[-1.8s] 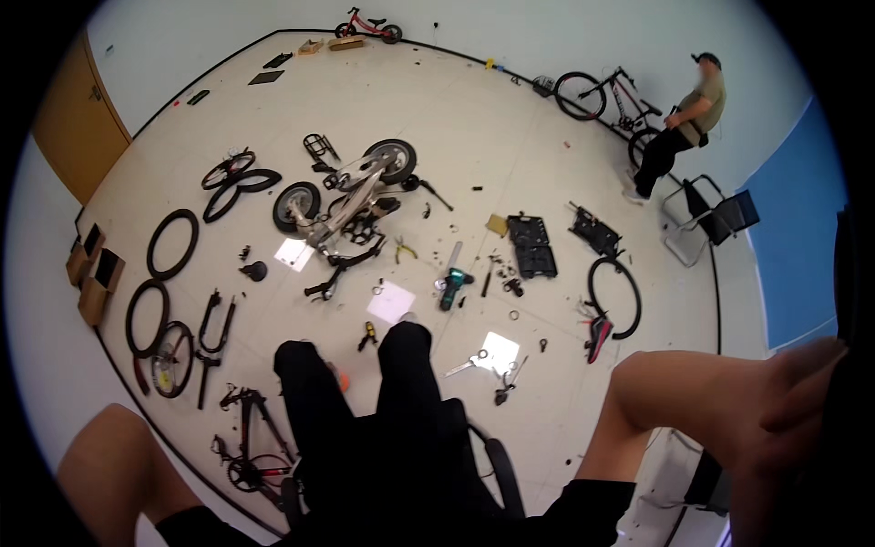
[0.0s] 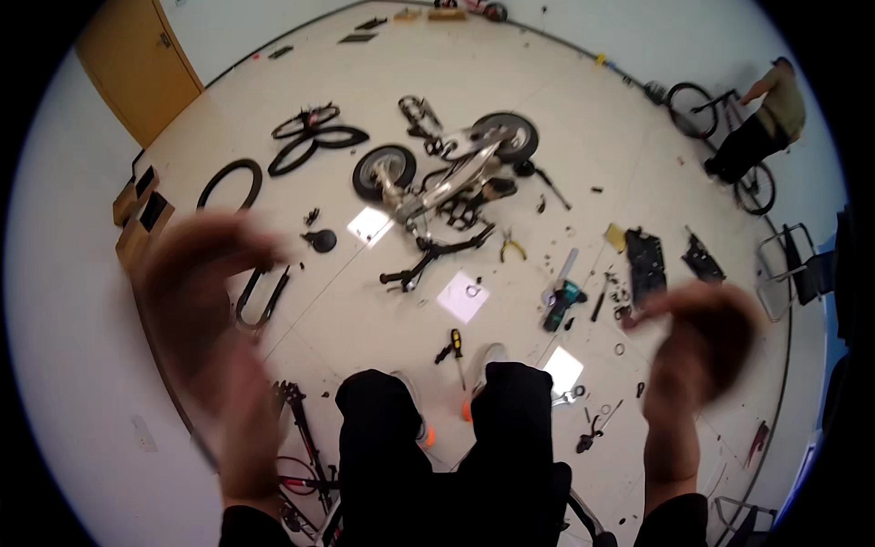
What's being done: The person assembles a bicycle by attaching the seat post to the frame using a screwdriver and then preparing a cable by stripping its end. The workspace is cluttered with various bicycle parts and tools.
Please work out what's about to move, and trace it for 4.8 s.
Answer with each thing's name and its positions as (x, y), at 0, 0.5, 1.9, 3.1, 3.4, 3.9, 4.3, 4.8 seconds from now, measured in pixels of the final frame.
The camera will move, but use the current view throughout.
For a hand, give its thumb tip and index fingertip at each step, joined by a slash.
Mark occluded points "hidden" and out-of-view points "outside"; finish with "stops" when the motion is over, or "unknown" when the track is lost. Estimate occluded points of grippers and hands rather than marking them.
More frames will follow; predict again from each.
beige small bicycle: (446, 185) (400, 209) (408, 255) (360, 288) (356, 292) stops
black and yellow screwdriver: (457, 347) (427, 310) (475, 310) (396, 300) (385, 298) (350, 304) (334, 312) (342, 310)
black bicycle saddle with post: hidden hidden (411, 293) (363, 315) (362, 317) (352, 322) (346, 327) (344, 327)
left hand: (259, 414)/(210, 323) (398, 260)/(393, 250) (337, 337)/(333, 330) (373, 300)/(355, 295) (372, 307)/(353, 302) (365, 315)/(349, 313) (358, 324)/(343, 321) (360, 323)/(345, 320)
right hand: (643, 333)/(661, 284) (429, 308)/(425, 304) (466, 303)/(467, 302) (382, 299)/(379, 292) (372, 299)/(369, 294) (342, 302)/(335, 299) (326, 308)/(329, 303) (339, 309)/(332, 305)

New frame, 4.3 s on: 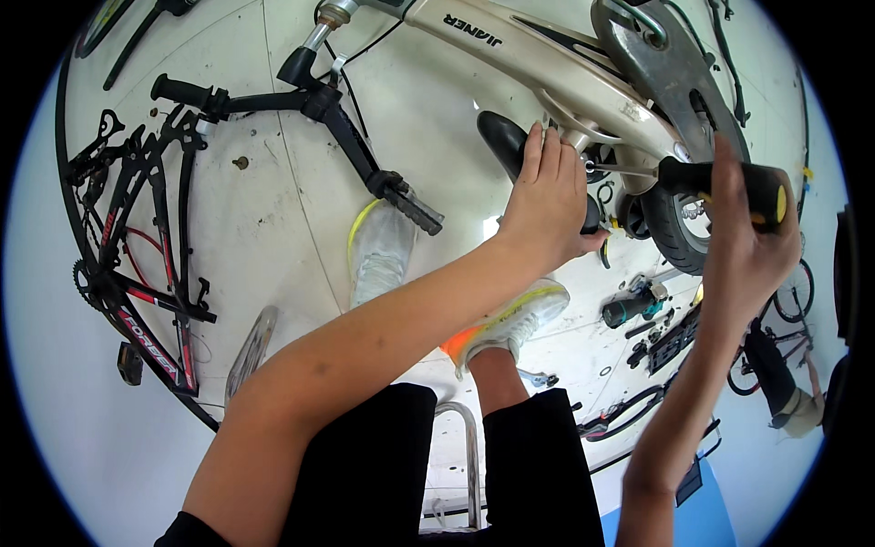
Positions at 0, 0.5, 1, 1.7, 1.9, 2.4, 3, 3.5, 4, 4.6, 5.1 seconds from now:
beige small bicycle: (567, 71) (580, 90) (623, 126) (630, 117) (638, 122) (629, 117) (623, 116) (621, 111) (595, 97) (593, 91) (602, 110)
black and yellow screwdriver: (670, 174) (675, 199) (703, 220) (713, 247) (719, 242) (740, 249) (708, 215) (708, 220) (678, 265) (687, 188) (691, 212)
black bicycle saddle with post: (536, 167) (546, 173) (595, 200) (595, 200) (606, 205) (601, 205) (594, 200) (593, 196) (558, 175) (563, 186) (575, 201)
left hand: (598, 235)/(568, 157) (603, 235)/(580, 164) (666, 214)/(669, 208) (652, 217)/(653, 204) (625, 223)/(630, 178) (619, 234)/(616, 185) (614, 230)/(612, 175) (615, 231)/(607, 173) (591, 232)/(596, 179) (581, 224)/(585, 178) (588, 227)/(590, 183)
right hand: (713, 153)/(726, 153) (718, 238)/(733, 185) (695, 232)/(726, 193) (716, 271)/(734, 240) (738, 273)/(741, 242) (740, 268)/(742, 241) (773, 266)/(756, 192) (735, 191)/(762, 189) (662, 234)/(675, 226) (751, 186)/(747, 192) (750, 223)/(744, 226)

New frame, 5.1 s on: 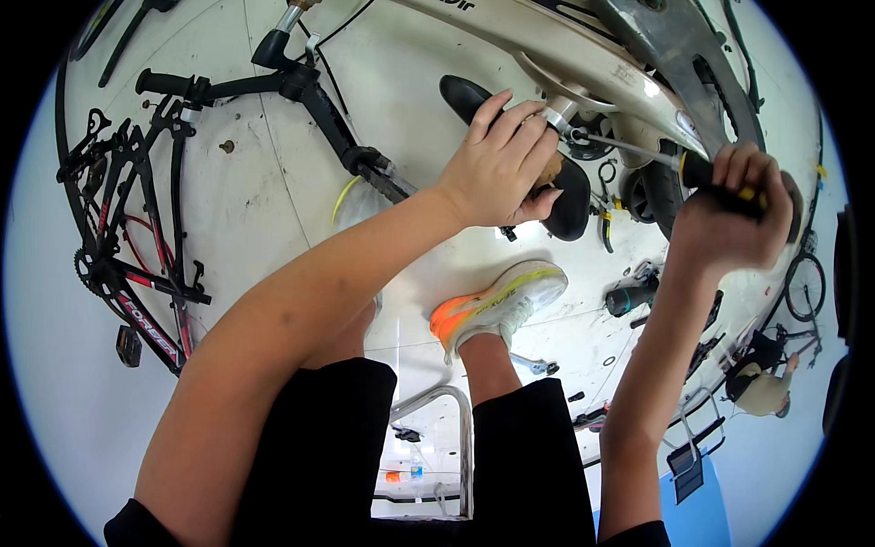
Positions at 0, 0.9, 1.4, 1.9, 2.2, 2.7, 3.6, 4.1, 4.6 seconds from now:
beige small bicycle: (561, 48) (556, 63) (571, 52) (620, 73) (642, 96) (643, 103) (709, 199) (731, 217) (715, 183)
black and yellow screwdriver: (684, 165) (649, 175) (672, 194) (632, 244) (615, 252) (608, 239) (570, 203) stops
black bicycle saddle with post: (526, 157) (526, 172) (542, 173) (563, 187) (579, 194) (575, 195) (657, 254) (693, 267) (682, 246)
left hand: (552, 193)/(551, 138) (530, 175)/(522, 132) (529, 114)/(517, 128) (577, 127)/(573, 137) (610, 156)/(591, 152) (602, 153)/(594, 155) (680, 232)/(682, 219) (707, 262)/(702, 244) (678, 242)/(673, 236)
right hand: (770, 183)/(761, 187) (729, 205)/(724, 206) (751, 250)/(748, 216) (676, 283)/(688, 262) (665, 286)/(675, 259) (671, 281)/(677, 252) (635, 260)/(639, 250) (666, 191)/(656, 197) (654, 173)/(648, 177)

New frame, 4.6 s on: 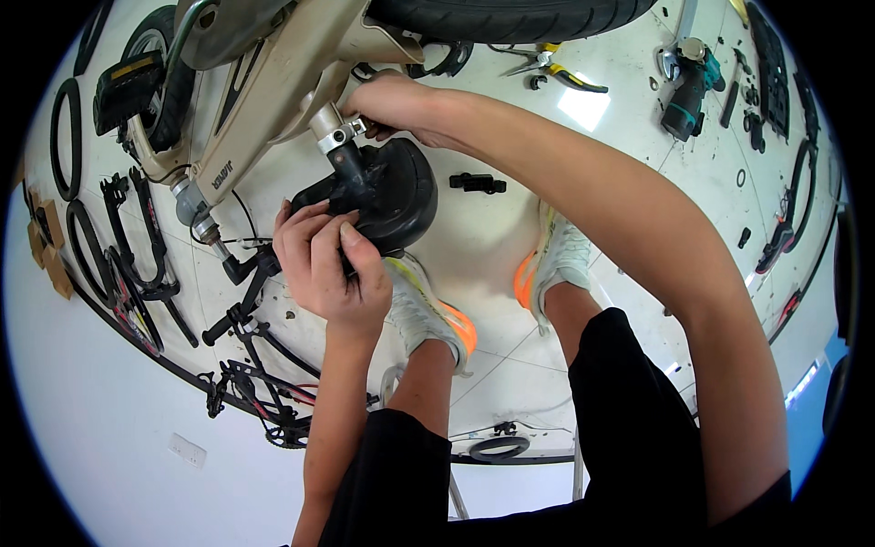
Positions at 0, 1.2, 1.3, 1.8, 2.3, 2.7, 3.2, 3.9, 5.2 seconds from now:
beige small bicycle: (284, 75) (286, 83) (285, 91) (274, 105) (258, 106) (279, 106) (321, 52) (219, 141) (181, 173)
yellow-handled pliers: (545, 62) (545, 62) (545, 62) (545, 62) (545, 62) (545, 62) (545, 62) (550, 63) (607, 108)
black bicycle saddle with post: (376, 198) (377, 205) (377, 213) (371, 225) (360, 220) (376, 221) (398, 214) (308, 244) (269, 260)
left hand: (340, 229)/(347, 216) (339, 235)/(344, 223) (339, 240)/(344, 227) (339, 246)/(341, 237) (334, 246)/(333, 240) (344, 245)/(347, 238) (364, 236)/(365, 224) (286, 264)/(289, 265) (261, 278)/(247, 278)
right hand: (345, 115)/(352, 124) (333, 169)/(350, 129) (337, 173)/(358, 133) (338, 121)/(333, 137) (351, 127)/(358, 126) (335, 170)/(397, 175) (365, 138)/(422, 136) (558, 95)/(528, 54) (577, 139)/(582, 116)

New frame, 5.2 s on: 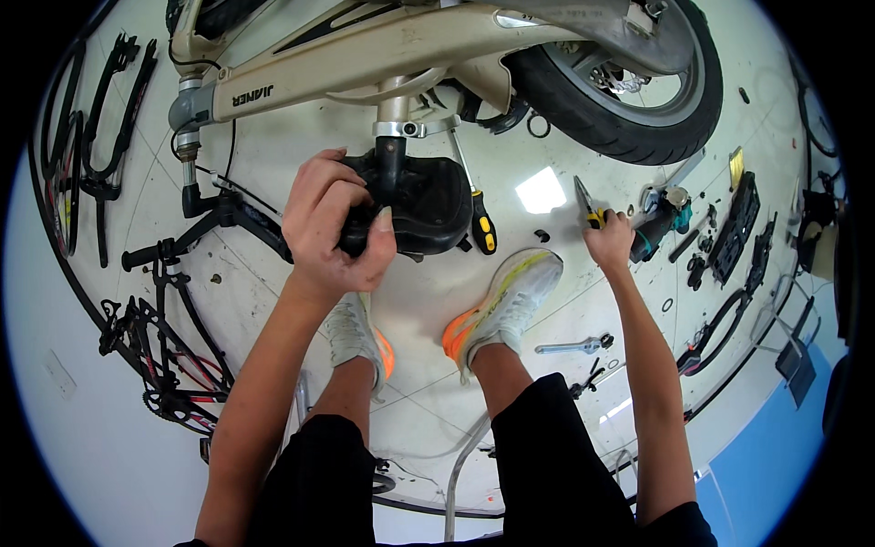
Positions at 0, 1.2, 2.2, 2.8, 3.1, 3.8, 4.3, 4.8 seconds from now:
yellow-handled pliers: (592, 213) (480, 152) (482, 154) (485, 157) (476, 161) (475, 158) (474, 160) (476, 146)
left hand: (383, 216)/(364, 207) (366, 218)/(351, 211) (368, 224)/(349, 219) (367, 224)/(346, 220) (360, 232)/(339, 228) (353, 230)/(331, 227) (359, 232)/(338, 229) (337, 220)/(316, 215)
right hand: (594, 231)/(602, 216) (492, 189)/(495, 143) (494, 185)/(489, 149) (494, 193)/(490, 159) (487, 200)/(486, 165) (476, 197)/(475, 164) (474, 197)/(479, 173) (472, 175)/(471, 151)

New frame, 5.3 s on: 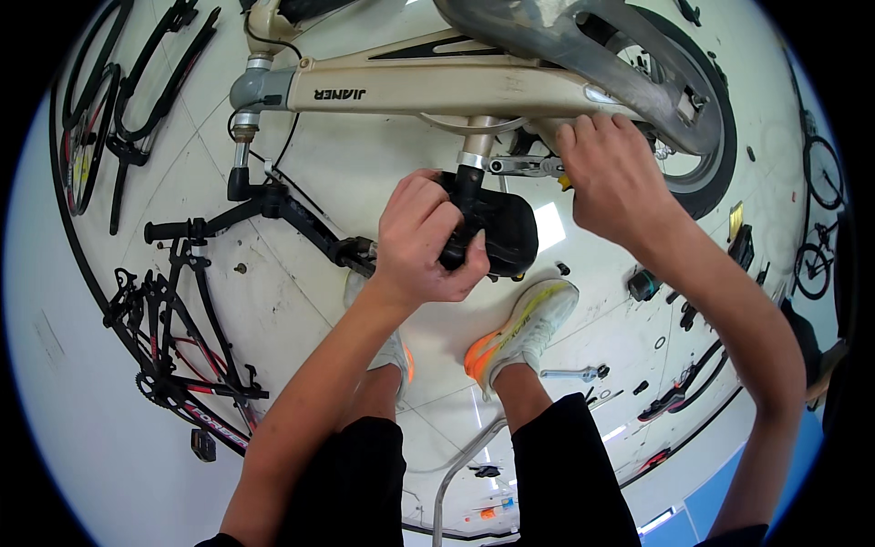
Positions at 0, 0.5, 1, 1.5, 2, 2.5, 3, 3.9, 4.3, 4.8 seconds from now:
beige small bicycle: (472, 82) (449, 101) (544, 197) stops
yellow-handled pliers: (556, 167) (569, 206) (607, 314) (578, 336) (541, 383) (508, 427) hidden hidden hidden hidden
left hand: (474, 235)/(456, 228) (464, 241)/(449, 234) (370, 225)/(360, 215) (264, 378)/(264, 387) (313, 439)/(319, 460) (295, 475)/(296, 481) (277, 444)/(278, 445) unknown
right hand: (591, 171)/(583, 154) (605, 227)/(595, 192) (597, 318)/(603, 319) (565, 340)/(587, 336) (526, 389)/(543, 386) (487, 412)/(506, 409) (467, 412)/(483, 406) unknown

